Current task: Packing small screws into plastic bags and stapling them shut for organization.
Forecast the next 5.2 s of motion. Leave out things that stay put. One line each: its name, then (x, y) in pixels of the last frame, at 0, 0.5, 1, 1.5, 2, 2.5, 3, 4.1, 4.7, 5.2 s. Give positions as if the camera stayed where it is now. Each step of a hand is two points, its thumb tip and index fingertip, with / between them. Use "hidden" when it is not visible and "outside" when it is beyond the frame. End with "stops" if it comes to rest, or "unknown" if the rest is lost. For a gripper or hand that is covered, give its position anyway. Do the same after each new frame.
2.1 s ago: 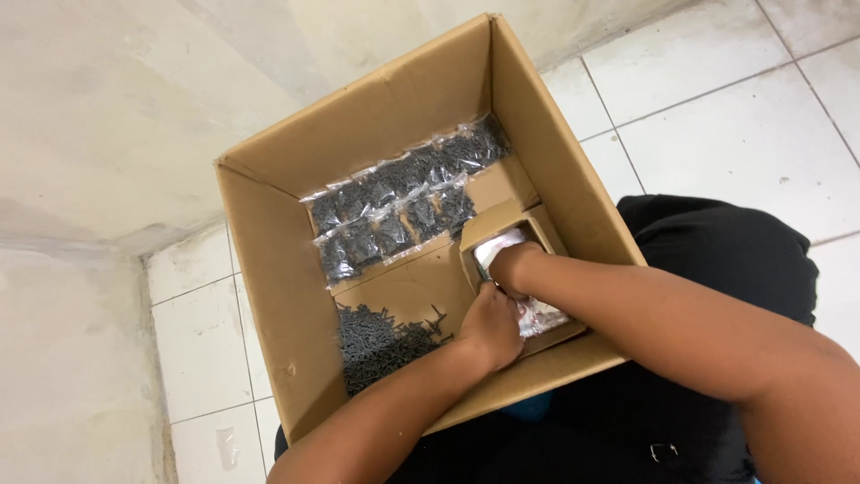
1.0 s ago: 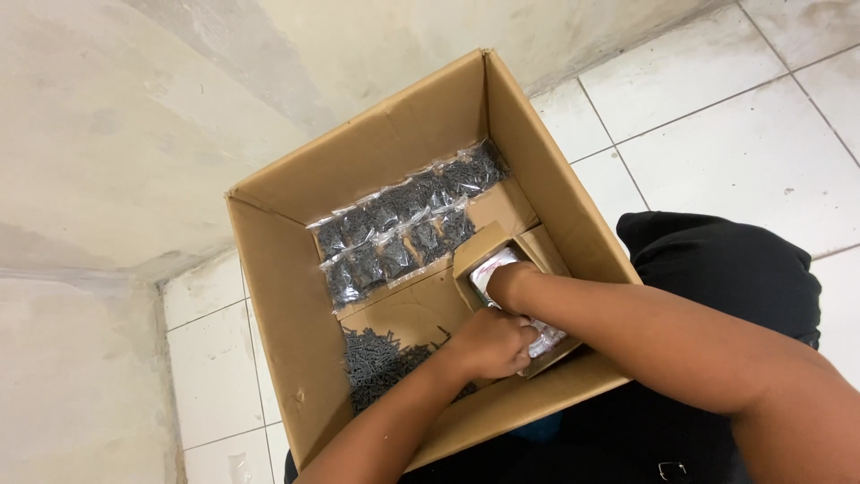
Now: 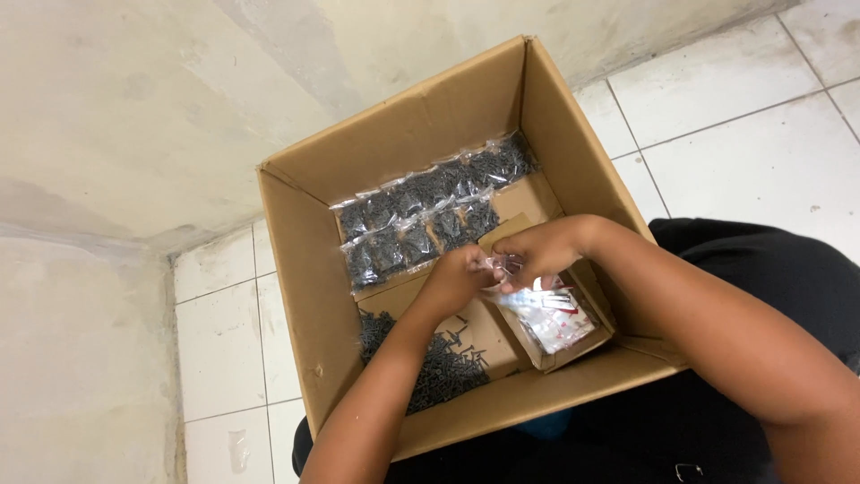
small clear plastic bag: (500, 270) (472, 256) (430, 276) (420, 279) (422, 268) (422, 282) (427, 282) (414, 260) (427, 265) (427, 264)
left hand: (496, 277)/(490, 272) (479, 281)/(466, 246) (424, 282)/(415, 272) (419, 296)/(383, 243) (405, 285)/(400, 283) (411, 286)/(418, 287) (427, 292)/(423, 294) (408, 269)/(397, 260) (412, 274)/(414, 269) (424, 271)/(428, 266)
right hand: (511, 291)/(499, 268) (481, 276)/(480, 245) (440, 304)/(441, 281) (426, 278)/(435, 268) (422, 276)/(432, 238) (431, 294)/(426, 274) (445, 287)/(435, 269) (432, 262)/(440, 233) (431, 269)/(442, 242) (442, 267)/(435, 254)

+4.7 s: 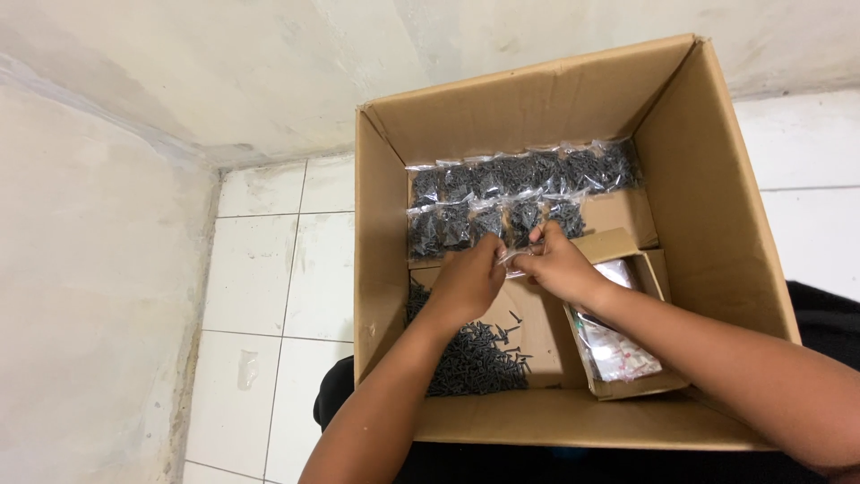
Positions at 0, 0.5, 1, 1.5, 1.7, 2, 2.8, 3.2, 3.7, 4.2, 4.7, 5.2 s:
small clear plastic bag: (513, 261) (512, 260) (507, 267) (515, 271) (515, 275) (525, 274) (512, 278) (487, 273) (487, 265) stops
left hand: (499, 267)/(500, 262) (509, 267)/(515, 263) (503, 274)/(493, 268) (505, 276)/(501, 275) (516, 284)/(522, 272) (515, 279)/(516, 294) (504, 286)/(504, 282) (476, 262)/(476, 262) (470, 262)/(491, 263) (480, 268)/(492, 258) (482, 268)/(496, 263) (477, 273)/(492, 268)
right hand: (514, 266)/(531, 241) (524, 266)/(521, 251) (510, 282)/(503, 253) (520, 281)/(527, 251) (527, 283)/(528, 262) (528, 280)/(532, 265) (521, 281)/(532, 261) (501, 289)/(499, 268) (531, 314)/(523, 323) (504, 263)/(509, 255) (497, 308)/(501, 302) (520, 348)/(502, 340)

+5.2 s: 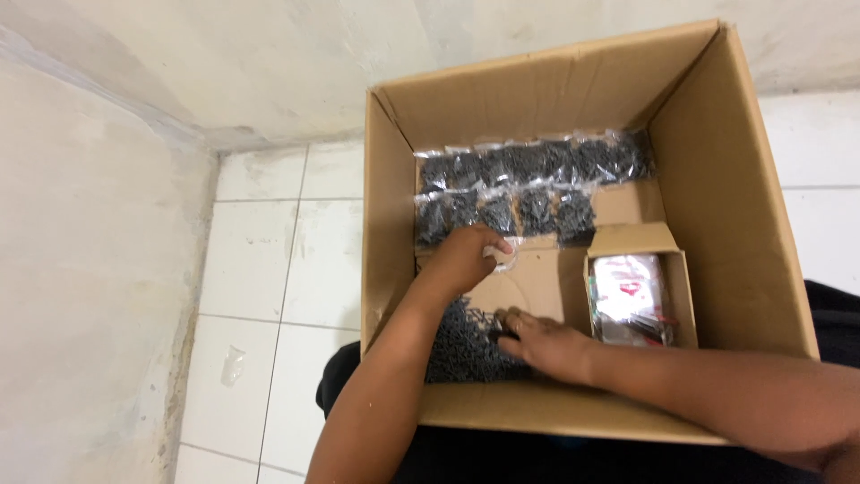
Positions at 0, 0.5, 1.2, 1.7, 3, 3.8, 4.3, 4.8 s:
small clear plastic bag: (504, 255) (504, 259) (501, 270) (511, 272) (507, 268) (512, 271) stops
handful of black screws: hidden (519, 312) (532, 268) (535, 241) (536, 240) (534, 242) (533, 251) (534, 250)
left hand: (490, 263)/(505, 258) (491, 267)/(506, 264) (496, 263)/(504, 251) (503, 272)/(507, 264) (502, 267)/(508, 257) (504, 270)/(510, 263) stops
right hand: (526, 342)/(508, 334) (512, 332)/(516, 323) (523, 255)/(510, 252) (514, 254)/(511, 244) (527, 261)/(522, 244) (514, 257)/(513, 252) (523, 265)/(515, 260) (529, 262)/(524, 256)

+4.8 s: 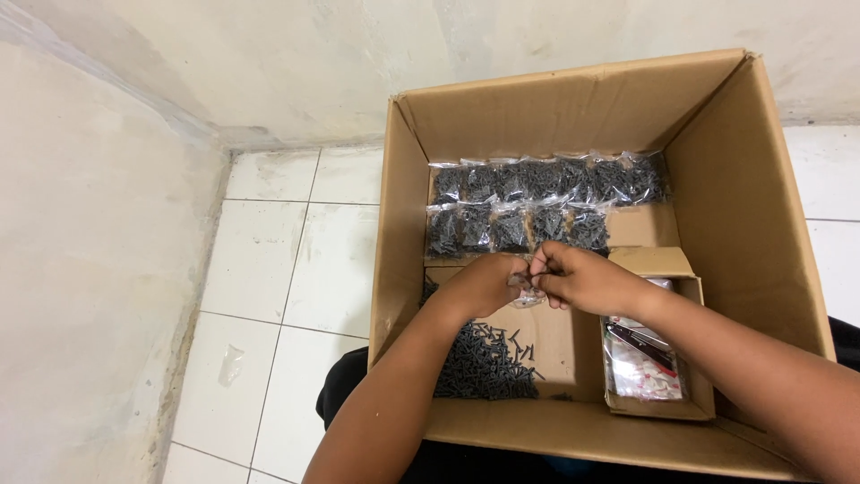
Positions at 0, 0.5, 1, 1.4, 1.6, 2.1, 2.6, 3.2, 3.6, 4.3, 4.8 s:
right hand: (543, 282)/(538, 276) (548, 275)/(534, 278) (541, 277)/(535, 273) (540, 282)/(532, 279) (541, 284)/(530, 278) (537, 276)/(539, 269) (538, 279)/(535, 273) (536, 284)/(538, 272) (530, 290)/(538, 274) (550, 281)/(532, 234) (551, 278)/(525, 250)

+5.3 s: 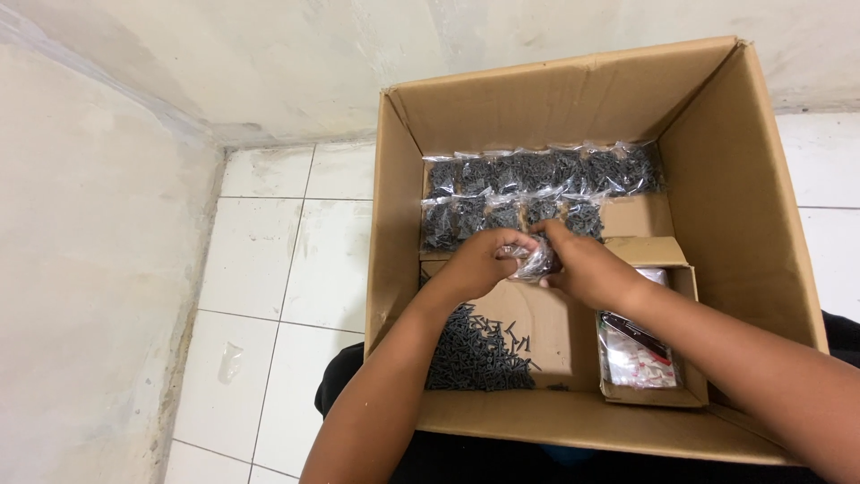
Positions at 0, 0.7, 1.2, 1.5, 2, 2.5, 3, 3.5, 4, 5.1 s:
small clear plastic bag: (529, 259) (520, 278) (520, 286) (518, 287) (511, 285) (515, 289) (525, 288) (523, 287) (524, 288) (513, 274)
handful of black screws: hidden hidden hidden hidden (536, 292) (534, 270) (539, 263) (539, 262) (539, 263) hidden
left hand: (512, 265)/(531, 250) (504, 278)/(527, 274) (503, 291)/(523, 290) (501, 289)/(521, 289) (496, 288)/(516, 281) (502, 289)/(513, 283) (506, 288)/(521, 281) (511, 289)/(517, 278) (511, 287)/(523, 273) (499, 276)/(520, 270)
right hand: (545, 285)/(535, 231) (529, 361)/(497, 333) (527, 345)/(512, 334) (525, 351)/(517, 342) (533, 306)/(519, 302) (516, 288)/(515, 276) (518, 282)/(523, 269) (521, 280)/(520, 270) (526, 278)/(527, 270) (560, 356)/(545, 339)

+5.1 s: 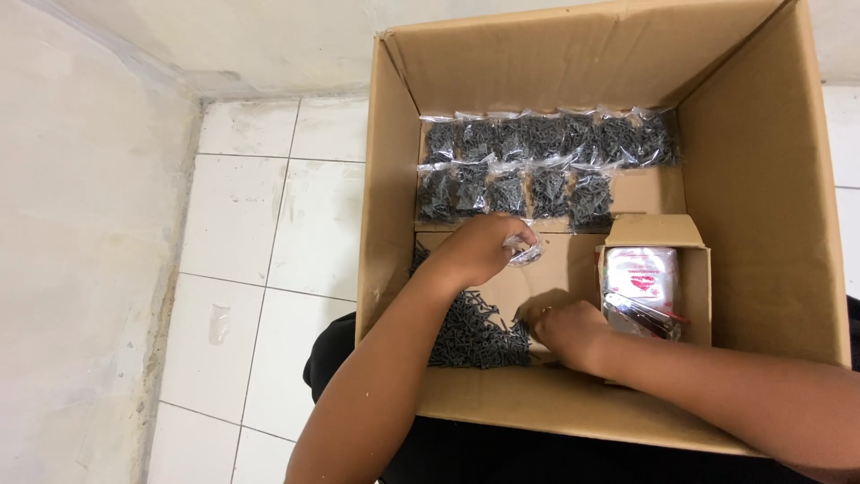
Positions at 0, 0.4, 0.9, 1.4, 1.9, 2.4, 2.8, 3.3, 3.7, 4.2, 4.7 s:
handful of black screws: hidden hidden hidden hidden hidden hidden hidden (523, 314) (540, 265) (555, 240) (550, 246)
right hand: (560, 334)/(545, 316) (544, 298)/(536, 286) (548, 261)/(543, 244) (530, 314)/(521, 309) (525, 341)/(509, 333) (531, 336)/(512, 328) (531, 333)/(513, 325) (521, 330)/(519, 320) (541, 274)/(524, 263) (536, 253)/(534, 248) (541, 255)/(538, 247)

